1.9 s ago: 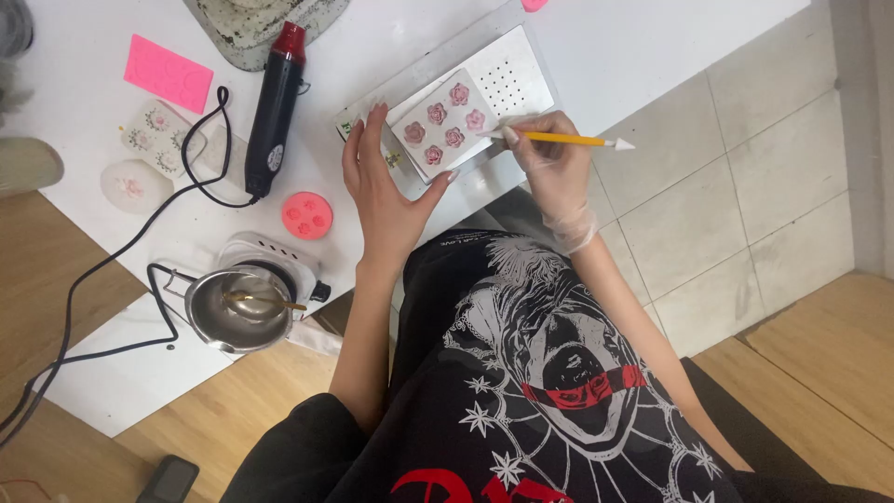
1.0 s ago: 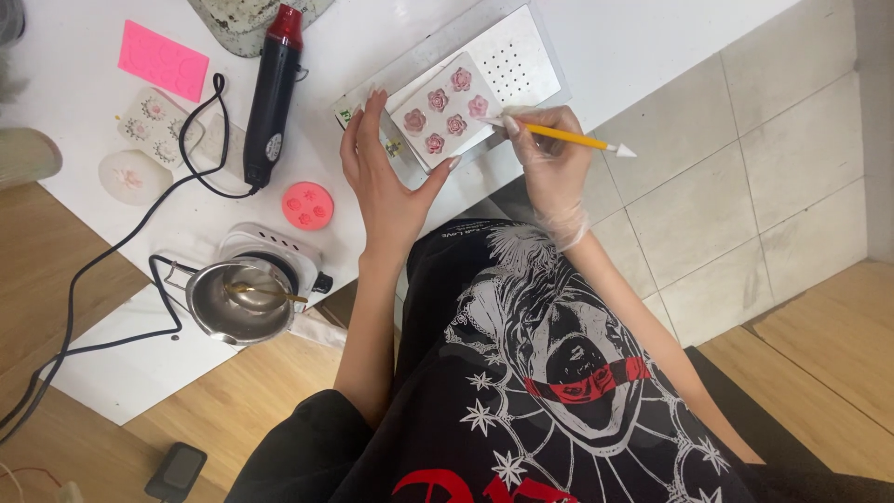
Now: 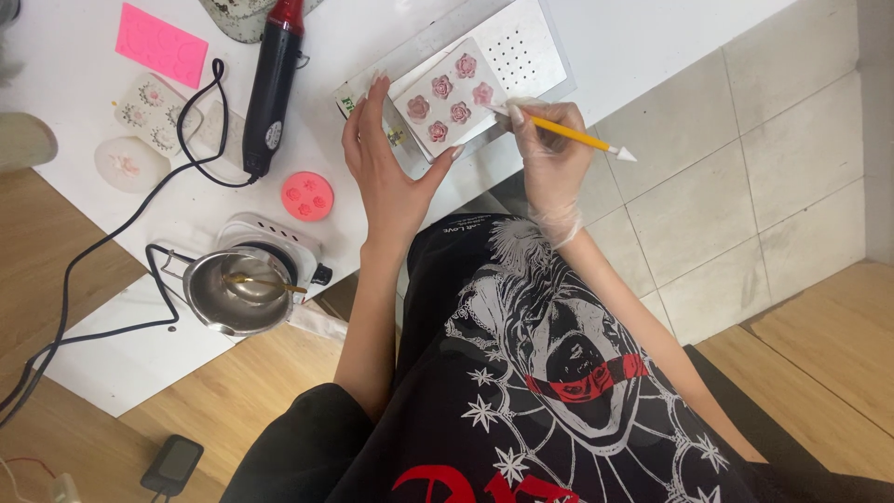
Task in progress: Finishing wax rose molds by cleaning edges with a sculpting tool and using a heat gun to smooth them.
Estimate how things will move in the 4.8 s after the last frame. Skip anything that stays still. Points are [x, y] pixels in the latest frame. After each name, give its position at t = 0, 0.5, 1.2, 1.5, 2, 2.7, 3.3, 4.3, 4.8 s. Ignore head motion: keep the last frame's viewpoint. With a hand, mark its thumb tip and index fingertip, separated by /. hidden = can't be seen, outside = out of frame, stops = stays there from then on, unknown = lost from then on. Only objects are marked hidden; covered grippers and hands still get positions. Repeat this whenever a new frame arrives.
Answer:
left hand: [457, 153]/[382, 84] [457, 153]/[380, 85] [457, 151]/[379, 85] [456, 151]/[377, 84] [456, 152]/[380, 86] [457, 156]/[380, 87] [456, 155]/[378, 86] [450, 160]/[374, 92] [441, 187]/[347, 145]

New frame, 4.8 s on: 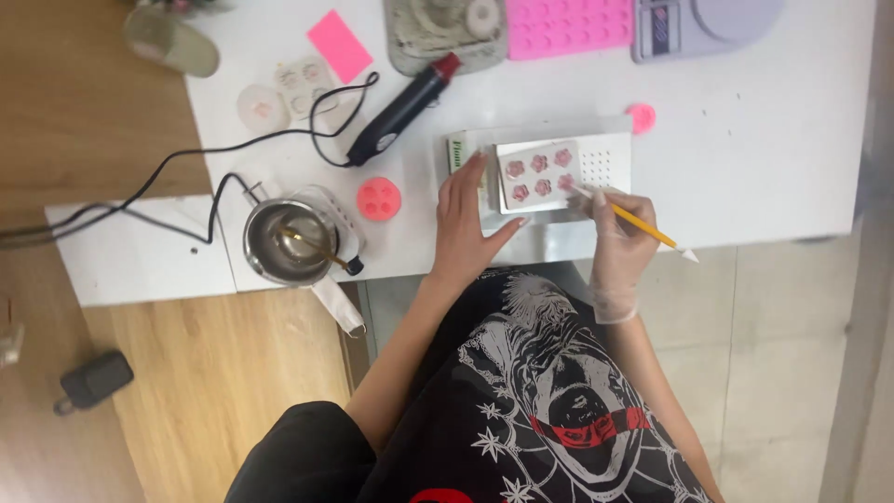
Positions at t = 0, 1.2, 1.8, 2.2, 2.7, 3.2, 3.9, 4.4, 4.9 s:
yellow sculpting tool with white tips: [634, 221] [634, 211] [659, 197] [637, 181] [611, 180] [614, 178] stops
left hand: [521, 221]/[479, 156] [337, 253]/[348, 244] [342, 240]/[347, 254] [351, 231]/[352, 245] [399, 232]/[400, 246] [399, 231]/[402, 245] stops
right hand: [601, 197]/[608, 199] [604, 189]/[607, 195] [624, 174]/[625, 178] [600, 163]/[606, 165] [584, 161]/[589, 159] stops

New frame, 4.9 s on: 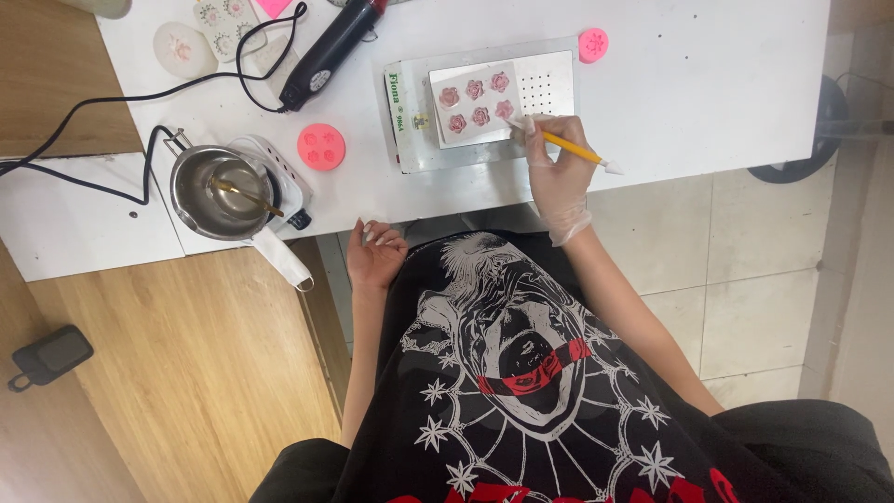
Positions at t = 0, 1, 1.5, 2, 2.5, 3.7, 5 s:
left hand: [360, 219]/[367, 231] [360, 222]/[367, 233] [360, 221]/[367, 232] [407, 183]/[386, 182] [473, 163]/[430, 65] [477, 140]/[436, 47] [472, 129]/[428, 41]
right hand: [530, 125]/[537, 130] [529, 126]/[538, 130] [530, 123]/[536, 128] [527, 125]/[535, 129] [534, 127]/[540, 134] [545, 115]/[554, 122] [520, 112]/[538, 124]

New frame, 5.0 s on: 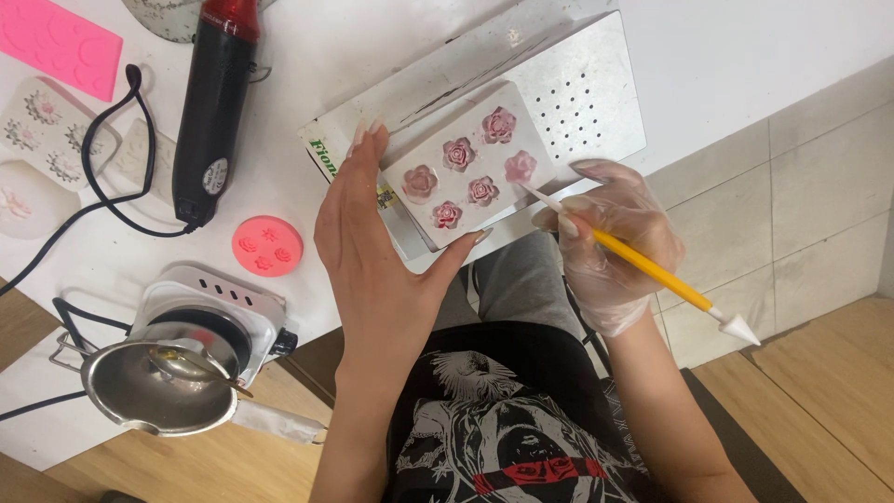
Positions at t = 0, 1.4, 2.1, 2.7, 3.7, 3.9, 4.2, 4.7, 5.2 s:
yellow sculpting tool with white tips: [631, 257] [623, 255] [628, 256] [632, 264] [662, 210] [677, 191] [659, 190] [665, 185] [655, 195]
left hand: [481, 236]/[363, 143] [481, 232]/[364, 139] [480, 233]/[366, 141] [488, 255]/[380, 167] stops
right hand: [561, 217]/[594, 220] [559, 214]/[592, 217] [561, 218]/[593, 217] [565, 215]/[590, 232] [587, 170]/[610, 177] [595, 151]/[612, 164] [570, 160]/[593, 171] [580, 149]/[599, 162] [568, 152]/[583, 184]

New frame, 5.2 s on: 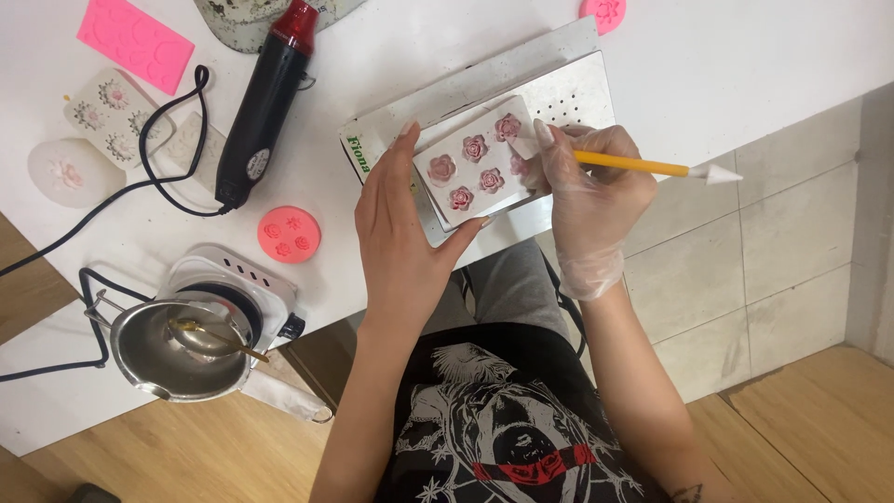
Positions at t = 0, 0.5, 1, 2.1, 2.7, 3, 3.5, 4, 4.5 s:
yellow sculpting tool with white tips: [620, 162] [619, 171] [625, 174] [640, 168] [613, 157] [605, 163] [605, 160] [604, 140] [608, 138]
left hand: [489, 222]/[407, 130] [486, 220]/[406, 131] [488, 221]/[406, 130] [489, 226]/[413, 145] [486, 216]/[411, 145] stops
right hand: [551, 129]/[564, 157] [554, 132]/[568, 167] [562, 140]/[583, 152] [589, 133]/[598, 147] [559, 155]/[569, 152] [546, 168]/[556, 163] [546, 172]/[552, 164] [541, 162]/[550, 158] [543, 159]/[549, 157]

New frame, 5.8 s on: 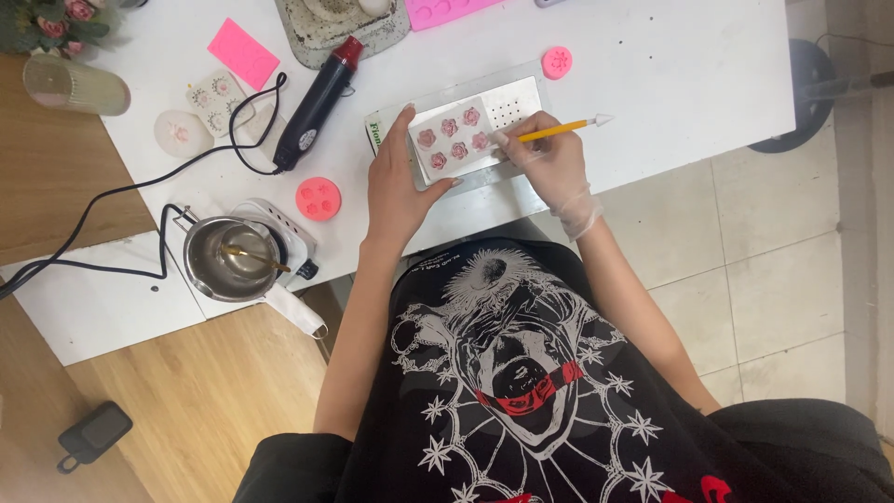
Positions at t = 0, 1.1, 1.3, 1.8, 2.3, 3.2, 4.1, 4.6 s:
yellow sculpting tool with white tips: [550, 131] [586, 99] [554, 87] [439, 91] [416, 116] [395, 145] stops
left hand: [457, 185]/[408, 106] [459, 200]/[393, 136] [441, 217]/[365, 175] [418, 227]/[356, 222] [411, 214]/[353, 206] [407, 207]/[357, 198] stops
right hand: [501, 138]/[511, 140] [544, 91]/[538, 97] [506, 94]/[509, 92] [408, 124]/[415, 116] [397, 145]/[394, 140] [377, 167]/[379, 153] stops

